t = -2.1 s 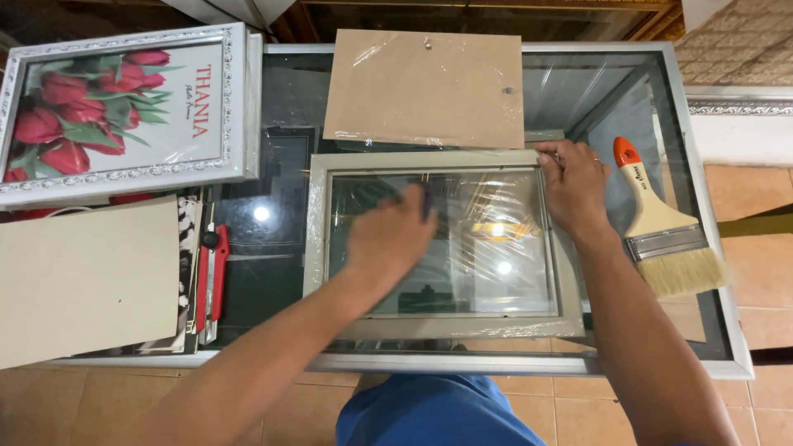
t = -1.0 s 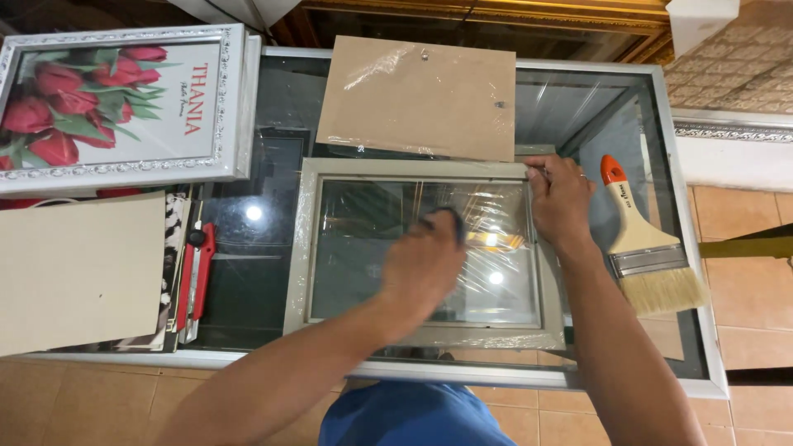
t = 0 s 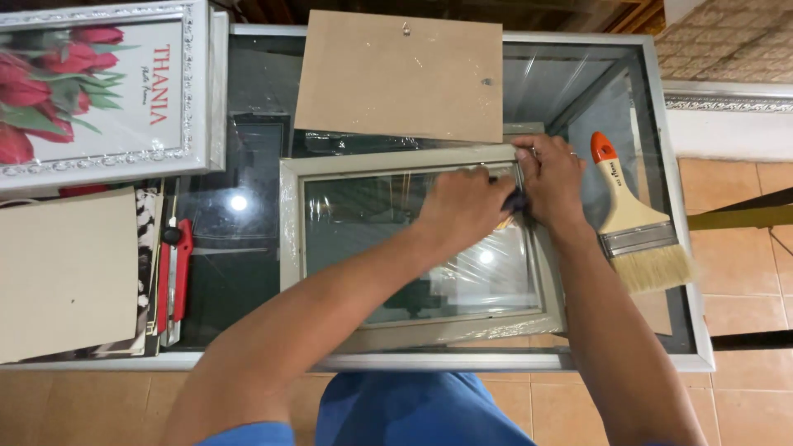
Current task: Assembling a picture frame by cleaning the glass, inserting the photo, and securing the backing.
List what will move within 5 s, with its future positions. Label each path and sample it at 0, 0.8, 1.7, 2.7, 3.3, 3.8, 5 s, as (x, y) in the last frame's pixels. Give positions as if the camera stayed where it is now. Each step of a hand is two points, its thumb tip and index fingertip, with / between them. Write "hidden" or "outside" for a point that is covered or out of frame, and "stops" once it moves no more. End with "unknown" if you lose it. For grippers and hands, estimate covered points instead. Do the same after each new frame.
dark cleaning cloth: (513, 199) (436, 288) (354, 231) (472, 212) (342, 171) (336, 298) (515, 263)
beige picture frame with glass: (418, 247) (417, 244) (420, 242) (418, 236) (424, 229) stops
left hand: (501, 211)/(499, 190) (425, 301)/(434, 275) (347, 237)/(345, 217) (424, 272)/(431, 209) (301, 149)/(293, 146) (300, 149)/(286, 128) (306, 151)/(302, 137)
right hand: (520, 155)/(514, 145) (522, 152)/(517, 145) (524, 155)/(519, 146) (454, 220)/(467, 170) (343, 190)/(341, 169) (347, 314)/(334, 297) (532, 281)/(519, 261)

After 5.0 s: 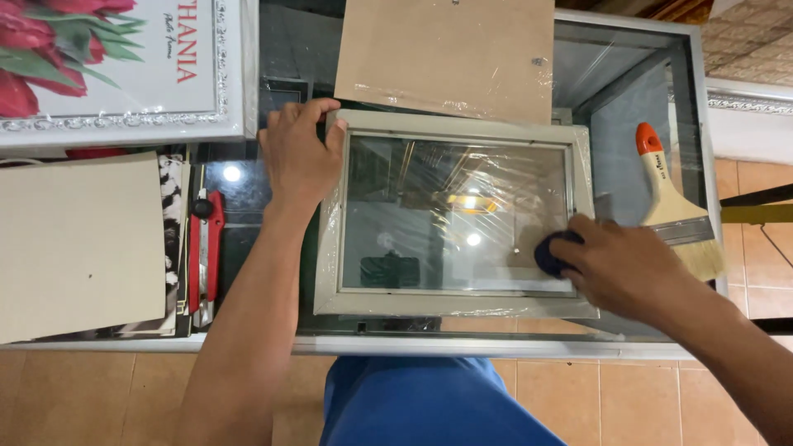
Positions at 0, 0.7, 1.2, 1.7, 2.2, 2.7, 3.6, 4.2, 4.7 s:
dark cleaning cloth: (555, 253) (473, 239) (350, 200) (427, 190) (556, 175) (356, 151) (399, 179) (377, 160) (546, 164)
right hand: (573, 272)/(559, 251) (483, 263)/(476, 238) (352, 222)/(362, 197) (423, 202)/(428, 178) (551, 182)/(565, 164) (362, 168)/(359, 145) (401, 189)/(418, 176) (377, 174)/(392, 156) (541, 175)/(563, 162)

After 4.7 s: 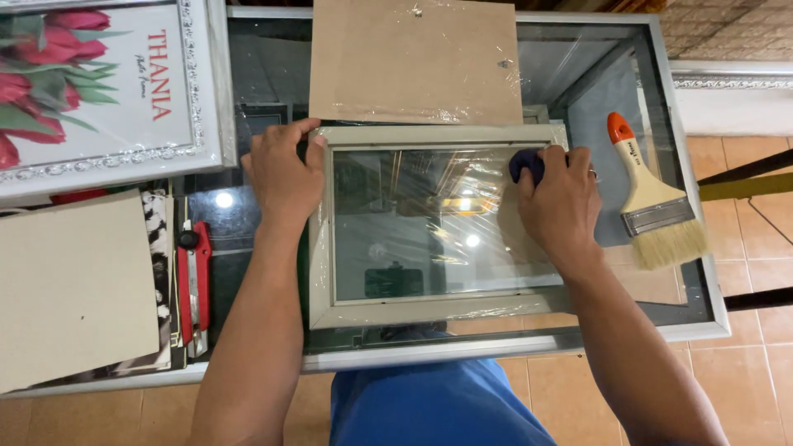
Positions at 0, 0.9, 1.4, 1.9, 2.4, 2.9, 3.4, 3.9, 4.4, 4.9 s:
dark cleaning cloth: (527, 166) (442, 164) (481, 179) (530, 163) (462, 174) (367, 189) (362, 192) (398, 278) (376, 255) (475, 178)
right hand: (523, 177)/(543, 163) (441, 177)/(456, 162) (480, 193)/(499, 177) (523, 178)/(549, 163) (454, 191)/(472, 153) (368, 216)/(365, 167) (362, 218)/(354, 179) (412, 306)/(393, 288) (386, 286)/(366, 262) (454, 201)/(477, 165)

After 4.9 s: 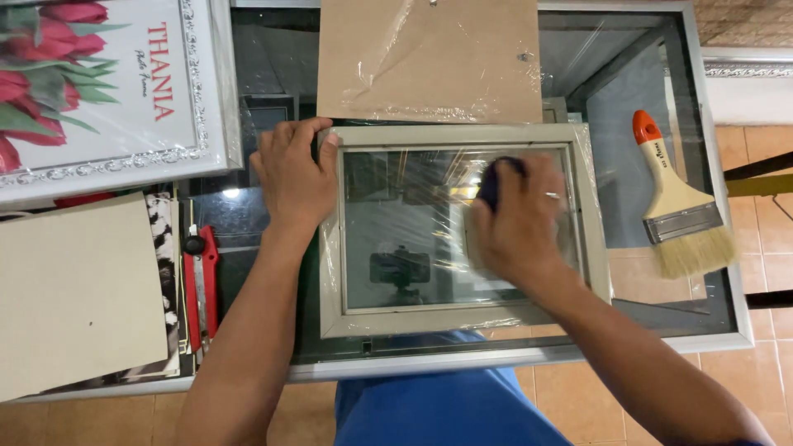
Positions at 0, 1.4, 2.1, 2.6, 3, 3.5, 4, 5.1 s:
dark cleaning cloth: (499, 181) (498, 186) (664, 52) (676, 53) stops
wide paintbrush with orange tip: (677, 201) (677, 201) (677, 201) (716, 153) (433, 160) (461, 209) (670, 220) (604, 95)
right hand: (474, 203)/(500, 165) (485, 209)/(493, 175) (659, 83)/(712, 35) (702, 128)/(717, 127) (413, 153)/(410, 133) (436, 217)/(443, 184) (657, 203)/(654, 195) (597, 105)/(594, 91)

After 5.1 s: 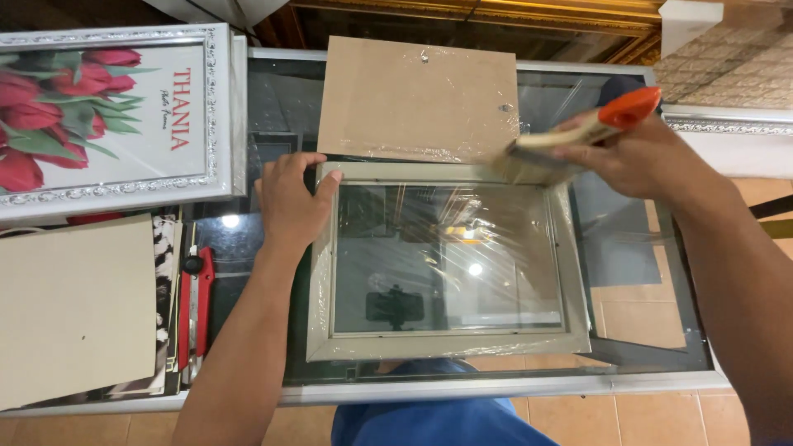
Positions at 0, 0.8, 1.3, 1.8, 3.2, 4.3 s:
wide paintbrush with orange tip: (567, 141) (432, 276) (365, 336) (384, 253) (451, 209) (566, 309)
left hand: (335, 177)/(323, 160) (337, 176)/(322, 162) (315, 173)/(311, 150) (385, 237)/(379, 199) (438, 196)/(426, 184) (531, 299)/(531, 284)
right hand: (563, 149)/(561, 137) (432, 272)/(435, 265) (370, 348)/(361, 324) (446, 209)/(459, 142) (607, 149)/(551, 128) (602, 151)/(545, 135)

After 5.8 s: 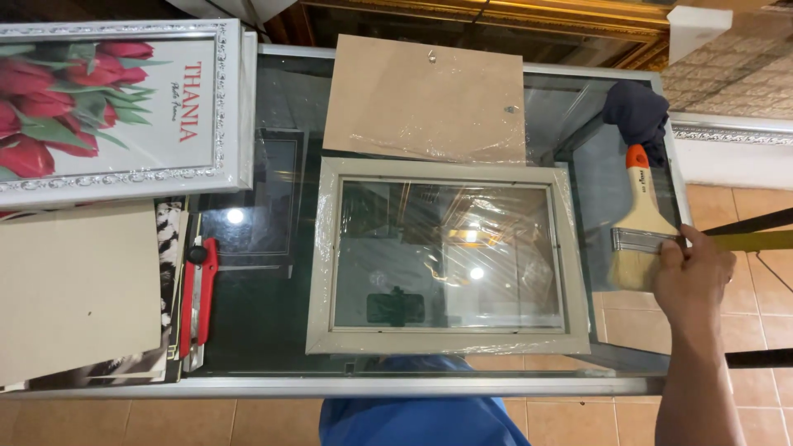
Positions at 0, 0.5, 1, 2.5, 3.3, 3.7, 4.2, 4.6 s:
wide paintbrush with orange tip: (643, 223) (689, 246) stops
photo sheet with cream back: (78, 289) (136, 335) (474, 268) (460, 278) stops
clear plastic film: (431, 108) (431, 108) (431, 108) (431, 108) (486, 135) (469, 286) (456, 278) (463, 282)
right hand: (672, 248)/(682, 233) (572, 297)/(576, 237) (637, 336)/(601, 306) (551, 199)/(565, 170) (584, 178)/(589, 130) (564, 310)/(545, 289) (524, 323)/(517, 308) (508, 165)/(505, 136)

